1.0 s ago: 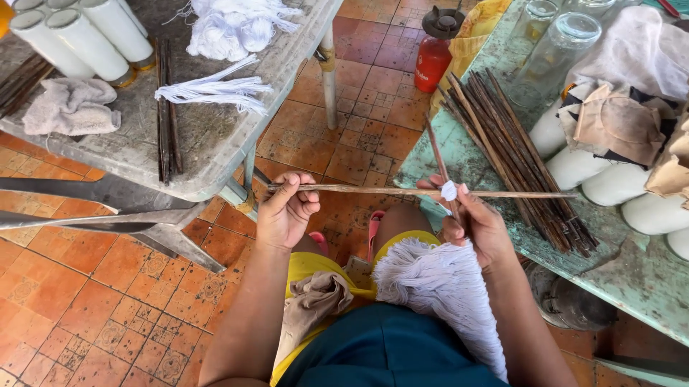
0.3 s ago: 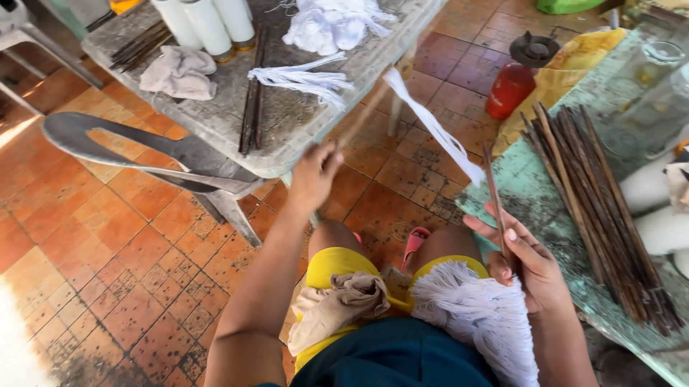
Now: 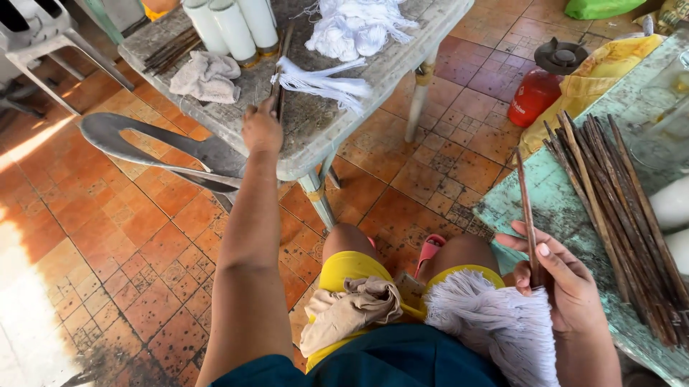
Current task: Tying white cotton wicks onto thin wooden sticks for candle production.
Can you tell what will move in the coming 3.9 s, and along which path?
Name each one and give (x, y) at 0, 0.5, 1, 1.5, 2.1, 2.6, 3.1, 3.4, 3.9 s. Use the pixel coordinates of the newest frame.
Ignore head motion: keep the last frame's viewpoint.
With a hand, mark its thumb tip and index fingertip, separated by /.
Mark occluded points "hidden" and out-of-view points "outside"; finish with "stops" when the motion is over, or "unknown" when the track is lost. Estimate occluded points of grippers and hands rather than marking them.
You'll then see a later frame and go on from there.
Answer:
thin wooden stick: (530, 224) (543, 227) (552, 225) (533, 220) (547, 221) (556, 221) (541, 222) (538, 223) (533, 224)
large bunch of white cotton wicks: (500, 320) (511, 337) (518, 339) (514, 337) (517, 338) (513, 338) (511, 334) stops
left hand: (270, 113)/(272, 96) (380, 141)/(383, 137) (540, 294)/(534, 294) (517, 248)/(516, 259) (509, 258)/(505, 265) (392, 259)/(388, 260) (505, 256)/(506, 256) (501, 252)/(501, 254) (500, 253)/(500, 254)
right hand: (542, 247)/(516, 225) (555, 248)/(531, 247) (561, 269)/(539, 257) (527, 313)/(527, 249) (532, 269)/(523, 269) (534, 267)/(528, 264) (521, 268)/(516, 263) (519, 271)/(514, 265) (514, 273)/(511, 269)

